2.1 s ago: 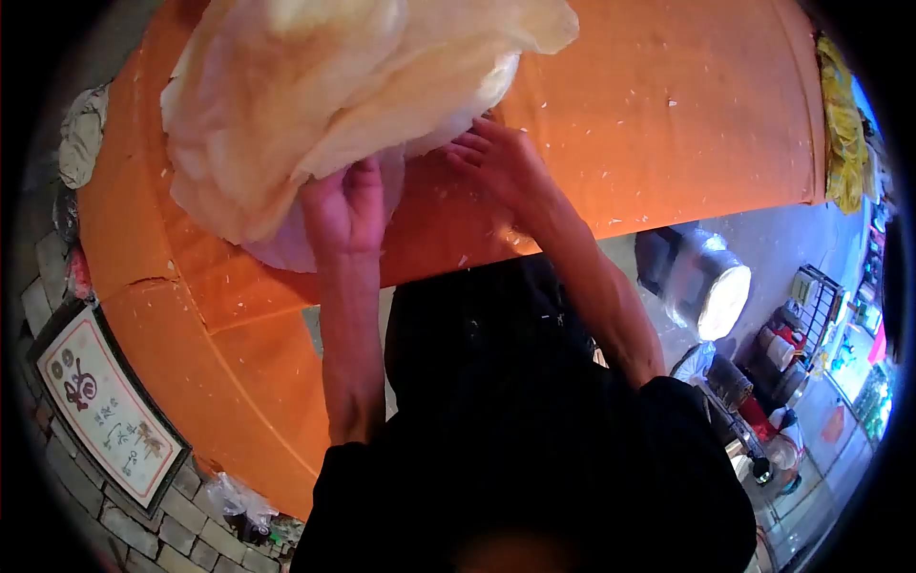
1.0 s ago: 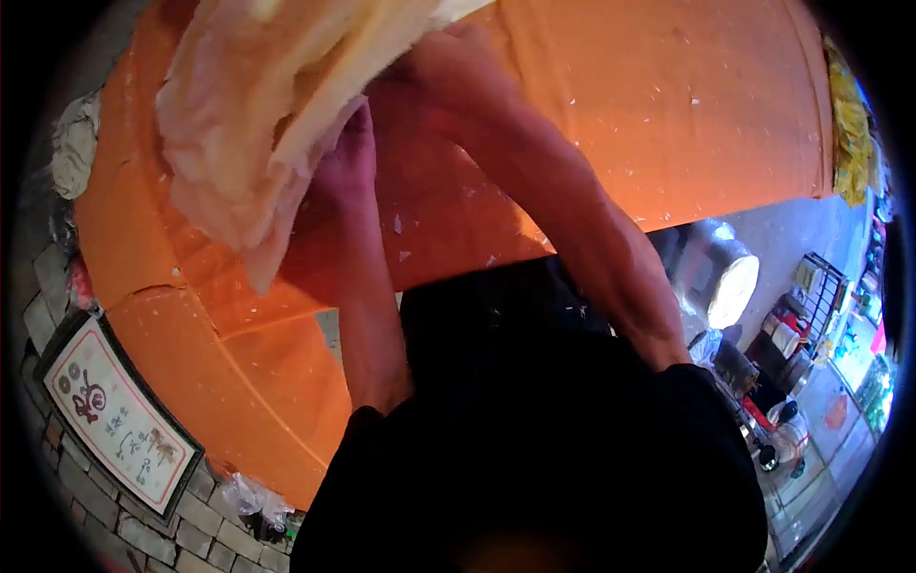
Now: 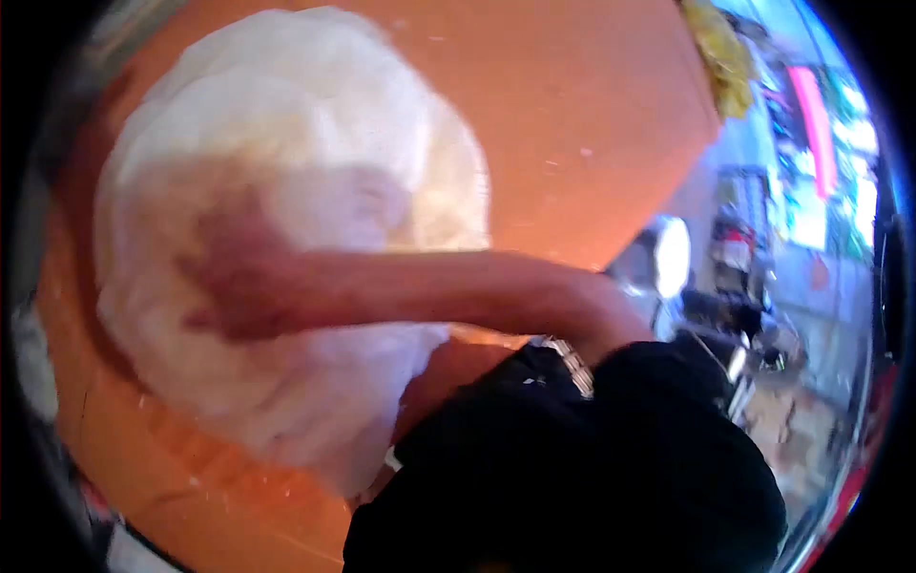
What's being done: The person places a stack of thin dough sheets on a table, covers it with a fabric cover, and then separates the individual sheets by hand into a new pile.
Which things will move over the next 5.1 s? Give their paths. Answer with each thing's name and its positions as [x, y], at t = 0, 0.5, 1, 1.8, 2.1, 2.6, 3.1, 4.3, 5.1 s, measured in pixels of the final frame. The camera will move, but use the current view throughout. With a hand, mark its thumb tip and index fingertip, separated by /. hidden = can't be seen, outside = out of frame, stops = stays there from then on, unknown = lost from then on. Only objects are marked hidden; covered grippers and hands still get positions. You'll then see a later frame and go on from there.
large loose stack of dough sheets: [286, 229] [266, 217] [565, 89] [708, 56] [746, 29] [710, 76] stops
neat bundle of round dough sheets: hidden hidden hidden hidden hidden hidden [714, 69] [730, 57] [736, 45]
left hand: [329, 370]/[332, 355] [377, 324]/[377, 310] [561, 249]/[550, 235] [712, 125]/[703, 117] [753, 81]/[746, 71] [711, 115]/[703, 107] [701, 99]/[693, 96] [706, 84]/[692, 78] [696, 75]/[690, 76]
right hand: [194, 318]/[185, 248] [292, 461]/[219, 288] [755, 269]/[799, 215] [799, 129]/[802, 104] [783, 57]/[773, 41] [731, 156]/[726, 156] [716, 111]/[718, 100] [739, 75]/[739, 75] [744, 61]/[744, 57]

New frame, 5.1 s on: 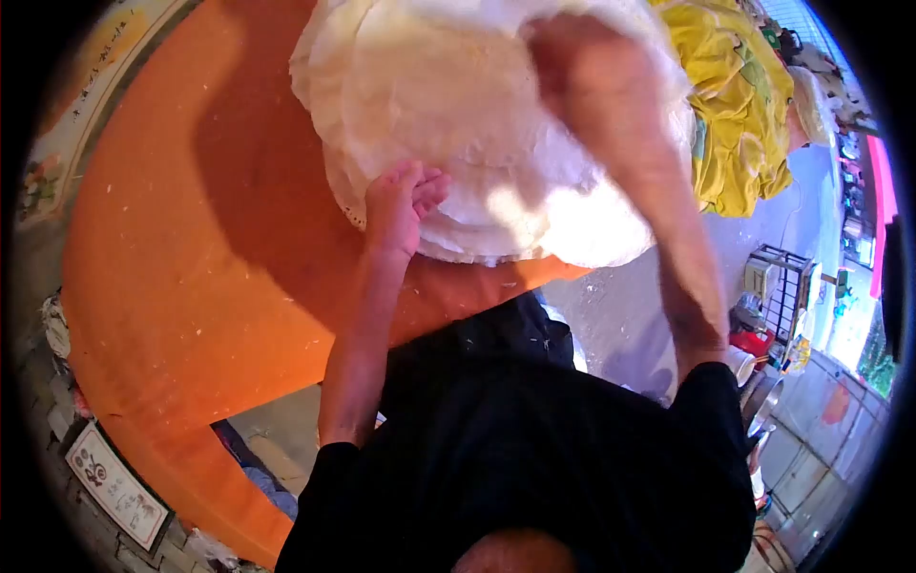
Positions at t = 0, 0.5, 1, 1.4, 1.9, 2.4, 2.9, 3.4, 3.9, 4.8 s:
neat bundle of round dough sheets: [472, 21] [455, 56] [459, 72] [473, 45] [462, 109] [445, 115] [442, 109] [511, 86] [496, 103] [531, 86]
left hand: [416, 163]/[422, 162] [428, 160]/[430, 156] [447, 146]/[450, 153] [418, 181]/[423, 184] [407, 213]/[405, 208] [424, 202]/[434, 200] [426, 187]/[443, 177] [449, 189]/[456, 185] [442, 172]/[444, 175] [451, 160]/[460, 159]
right hand: [552, 68]/[538, 51] [504, 118]/[489, 106] [485, 155]/[475, 130] [577, 45]/[571, 40] [513, 182]/[506, 177] [454, 193]/[448, 178] [489, 165]/[486, 153] [544, 123]/[544, 112] [532, 167]/[519, 144] [552, 72]/[549, 58]

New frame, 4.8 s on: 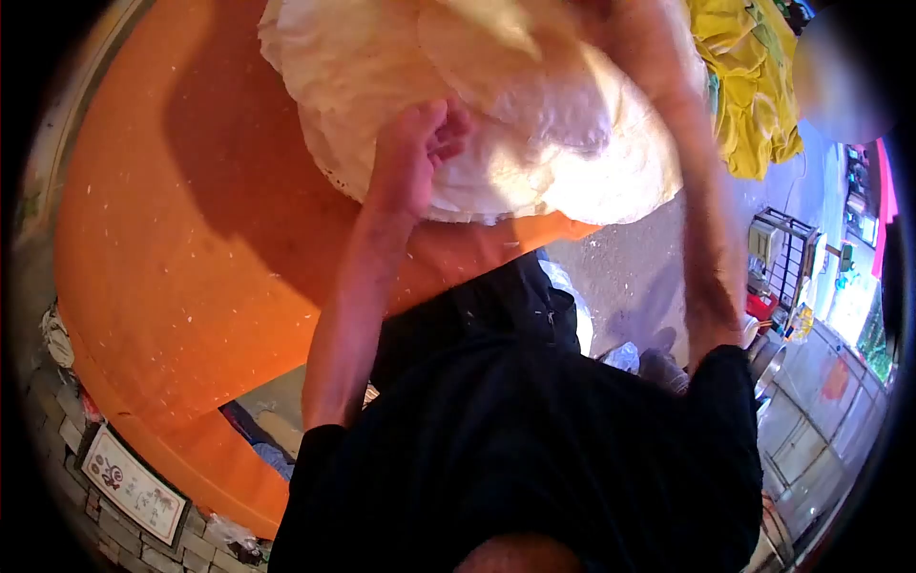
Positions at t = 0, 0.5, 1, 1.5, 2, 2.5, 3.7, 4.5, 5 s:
neat bundle of round dough sheets: [530, 21] [545, 18] [536, 45] [554, 50] [598, 41] [574, 56] [639, 53] [463, 76] hidden
left hand: [439, 109]/[449, 107] [481, 117]/[486, 113] [488, 107]/[480, 103] [513, 88]/[523, 85] [468, 136]/[466, 127] [494, 124]/[499, 128] [393, 176]/[386, 165] [410, 144]/[418, 141] [504, 167]/[502, 161]
right hand: [554, 6]/outside [572, 69]/[566, 64] [589, 101]/[584, 90] [558, 111]/[560, 87] [649, 78]/[642, 55] [588, 117]/[578, 103] [597, 70]/[595, 60] [455, 165]/[453, 140] [765, 45]/[772, 15]

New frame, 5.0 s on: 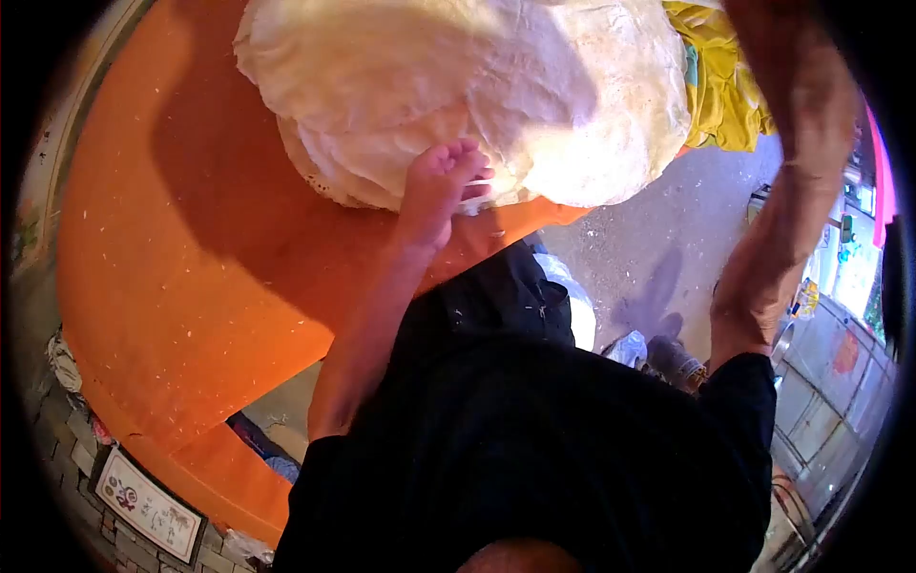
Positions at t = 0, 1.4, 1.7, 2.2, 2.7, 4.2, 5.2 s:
neat bundle of round dough sheets: hidden [716, 12] [386, 36] [368, 59] [313, 92] [408, 124] [392, 151]
left hand: [477, 154]/[477, 149] [389, 90]/[401, 91] [426, 138]/[441, 143] [450, 162]/[449, 155] [376, 179]/[394, 157] [312, 210]/[307, 193] [326, 217]/[337, 187]

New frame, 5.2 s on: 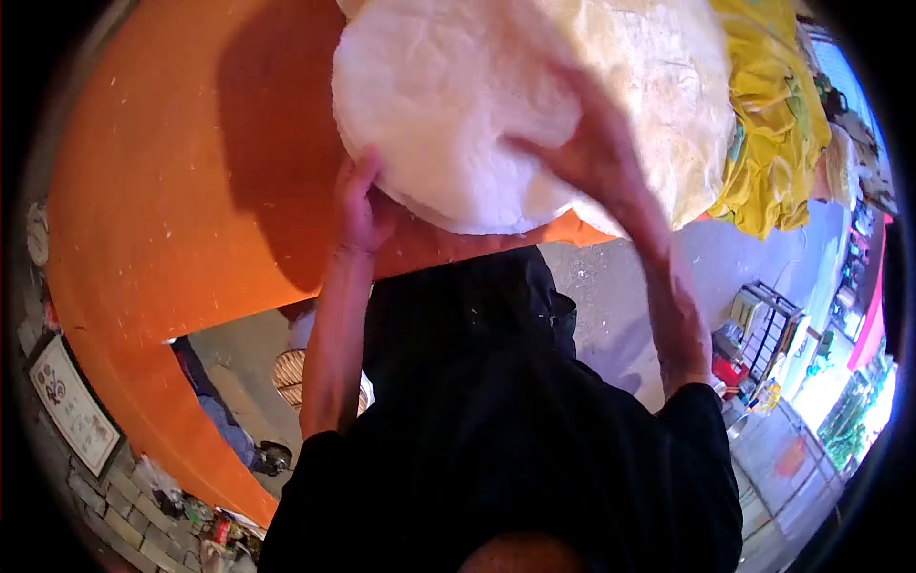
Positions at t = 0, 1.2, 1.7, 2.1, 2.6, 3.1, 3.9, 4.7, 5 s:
neat bundle of round dough sheets: [465, 107] [471, 92] [476, 71] [483, 88] [459, 97] [493, 99] [270, 163] stops
thin bundle of round dough sheets: hidden hidden hidden hidden [635, 119] [635, 119] [635, 119] [635, 119] [646, 98]
left hand: [372, 146]/[389, 125] [394, 140]/[418, 121] [407, 144]/[412, 124] [373, 138]/[407, 124] [414, 128]/[401, 110] [401, 128]/[389, 100] [192, 200]/[195, 190] [285, 159]/[271, 130] [476, 156]/[477, 135]
right hand: [514, 136]/[548, 63] [430, 195]/[445, 148] [475, 166]/[481, 149] [469, 186]/[465, 177] [546, 211]/[566, 203] [627, 156]/[633, 156] [376, 150]/[386, 118] [622, 220]/[638, 189] [662, 200]/[667, 192]

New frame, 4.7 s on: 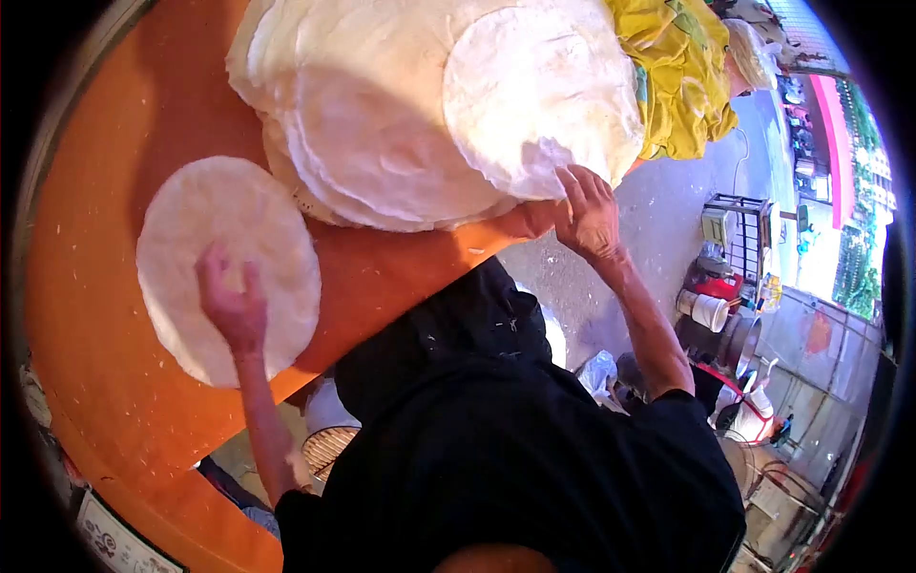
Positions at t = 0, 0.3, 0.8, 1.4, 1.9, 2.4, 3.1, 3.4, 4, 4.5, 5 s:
thin bundle of round dough sheets: [541, 100] [542, 82] [566, 1] [432, 80] [414, 108] outside [451, 18] [437, 31] [406, 54] [445, 13] [425, 8]
left hand: [246, 261]/[225, 239] [412, 198]/[406, 179] [462, 124]/[456, 119] [359, 198]/[346, 191] [362, 187]/[383, 169] [375, 188]/[387, 184] [403, 131]/[403, 134] [413, 129]/[416, 131] [410, 109]/[419, 100] [399, 188]/[403, 184] [414, 104]/[426, 104]
right hand: [561, 200]/[564, 167] [591, 167]/[592, 158] [594, 35]/[592, 20] [509, 141]/[503, 136] [471, 205]/[450, 171] outside [526, 27]/[516, 23] [505, 52]/[501, 55] [469, 90]/[449, 78] [483, 44]/[484, 45] [469, 18]/[459, 17]

